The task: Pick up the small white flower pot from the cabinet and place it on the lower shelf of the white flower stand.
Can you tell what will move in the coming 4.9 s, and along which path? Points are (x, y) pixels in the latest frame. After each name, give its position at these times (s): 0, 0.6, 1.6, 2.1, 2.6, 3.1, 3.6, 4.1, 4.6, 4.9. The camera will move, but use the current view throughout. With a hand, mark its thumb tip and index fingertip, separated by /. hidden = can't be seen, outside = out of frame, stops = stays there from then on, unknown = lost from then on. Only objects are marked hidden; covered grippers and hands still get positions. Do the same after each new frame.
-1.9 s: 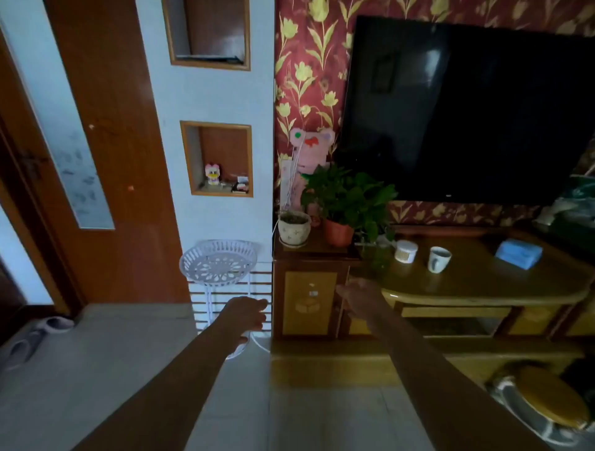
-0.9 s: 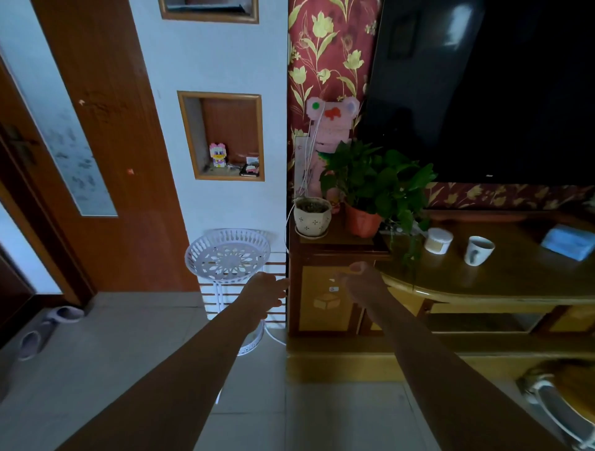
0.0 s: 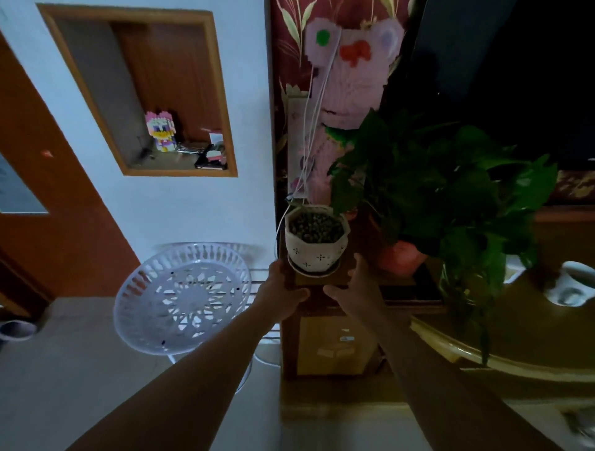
small white flower pot: (316, 242) (317, 243) (309, 230) (264, 201) (202, 250) (190, 373) (223, 382) (226, 377) (229, 360) (225, 352)
left hand: (310, 294)/(285, 262) (319, 276)/(290, 234) (307, 268)/(284, 225) (268, 250)/(224, 197) (205, 317)/(149, 251) outside/(138, 373) (216, 445)/(187, 389) (219, 419)/(197, 377) (233, 397)/(209, 361) (231, 379)/(205, 357)
right hand: (323, 284)/(356, 249) (312, 284)/(348, 232) (308, 265)/(341, 215) (269, 247)/(299, 176) (209, 307)/(238, 222) (186, 442)/(220, 346) (227, 432)/(243, 367) (225, 413)/(239, 363) (231, 389)/(241, 351) (229, 379)/(236, 346)

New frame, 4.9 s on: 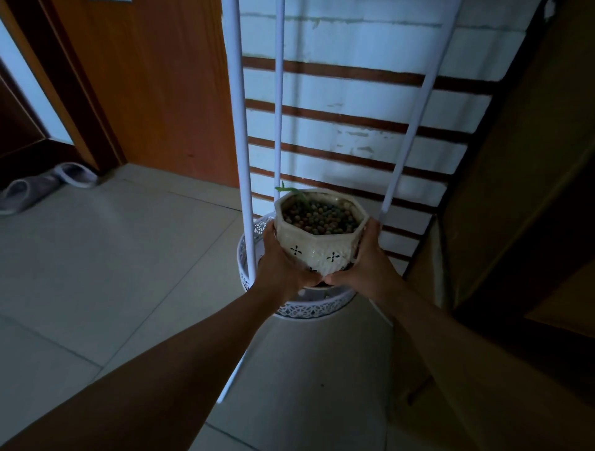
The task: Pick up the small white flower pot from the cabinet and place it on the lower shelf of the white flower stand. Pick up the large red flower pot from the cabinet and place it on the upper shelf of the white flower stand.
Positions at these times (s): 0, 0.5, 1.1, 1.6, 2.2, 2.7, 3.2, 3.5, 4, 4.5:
small white flower pot: (320, 234) (314, 236) (308, 237) (308, 239) (309, 238) (310, 241) (323, 228) stops
left hand: (329, 277)/(284, 221) (315, 275)/(280, 227) (308, 275)/(277, 230) (304, 261)/(273, 223) (302, 265)/(274, 221) (329, 283)/(280, 235) (328, 269)/(290, 223) (375, 239)/(307, 182) unknown
right hand: (322, 278)/(351, 219) (313, 277)/(342, 228) (305, 274)/(340, 228) (311, 275)/(331, 218) (311, 271)/(335, 218) (326, 276)/(352, 223) (332, 264)/(373, 198) (372, 229)/(430, 145) unknown

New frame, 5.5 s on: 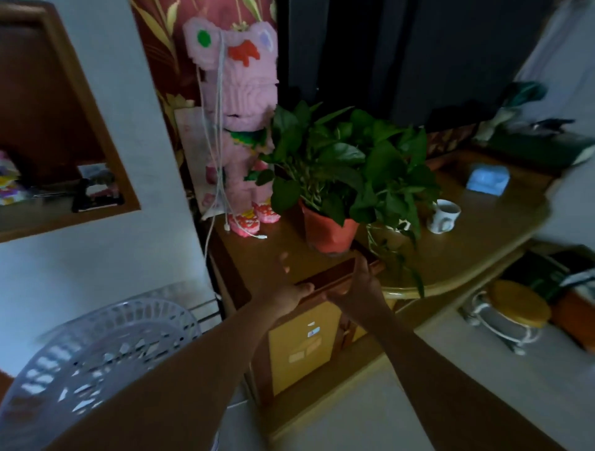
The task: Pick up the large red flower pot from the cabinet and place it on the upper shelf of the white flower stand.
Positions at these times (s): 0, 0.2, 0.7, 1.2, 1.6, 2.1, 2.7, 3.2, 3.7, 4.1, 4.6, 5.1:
red pot with leafy plant: (330, 227) (330, 227) (330, 227) (334, 226) (333, 226) (334, 198) (320, 91) outside hidden hidden hidden hidden
left hand: (312, 285)/(285, 252) (325, 276)/(299, 241) (328, 260)/(301, 222) (334, 255)/(304, 209) (334, 257)/(304, 208) (332, 235)/(299, 176) (320, 162)/(263, 65) (249, 158)/outside unknown
right hand: (323, 297)/(355, 253) (332, 285)/(364, 243) (344, 264)/(367, 220) (340, 259)/(364, 209) (336, 259)/(361, 207) (337, 239)/(366, 177) (332, 167)/(379, 55) (263, 176)/outside unknown

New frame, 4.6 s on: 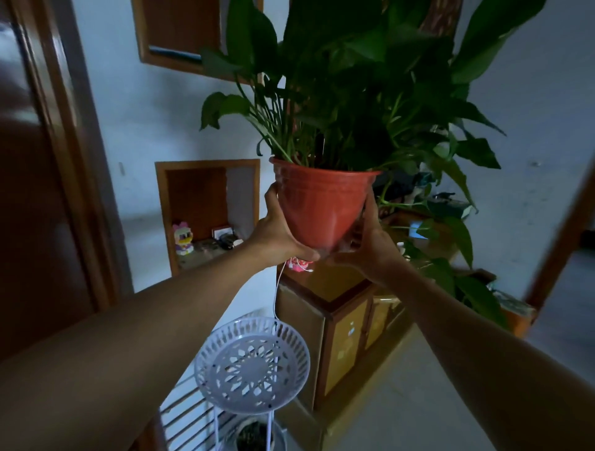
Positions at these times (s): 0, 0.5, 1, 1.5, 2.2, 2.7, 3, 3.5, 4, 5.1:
red pot with leafy plant: (323, 206) (281, 203) (265, 223) (257, 269) (248, 355) (241, 363) (246, 351) (248, 347) (248, 350) (241, 356)
left hand: (322, 253)/(281, 182) (278, 248)/(263, 180) (254, 264)/(256, 198) (241, 310)/(258, 241) (235, 388)/(247, 318) (232, 394)/(238, 325) (236, 376)/(241, 322) (239, 365)/(244, 322) (238, 369)/(247, 343) (242, 368)/(244, 328)
right hand: (323, 265)/(370, 184) (278, 254)/(329, 191) (262, 274)/(318, 219) (247, 316)/(301, 271) (235, 391)/(281, 361) (227, 387)/(277, 363) (238, 377)/(274, 352) (241, 375)/(269, 347) (242, 376)/(277, 353) (239, 371)/(263, 356)

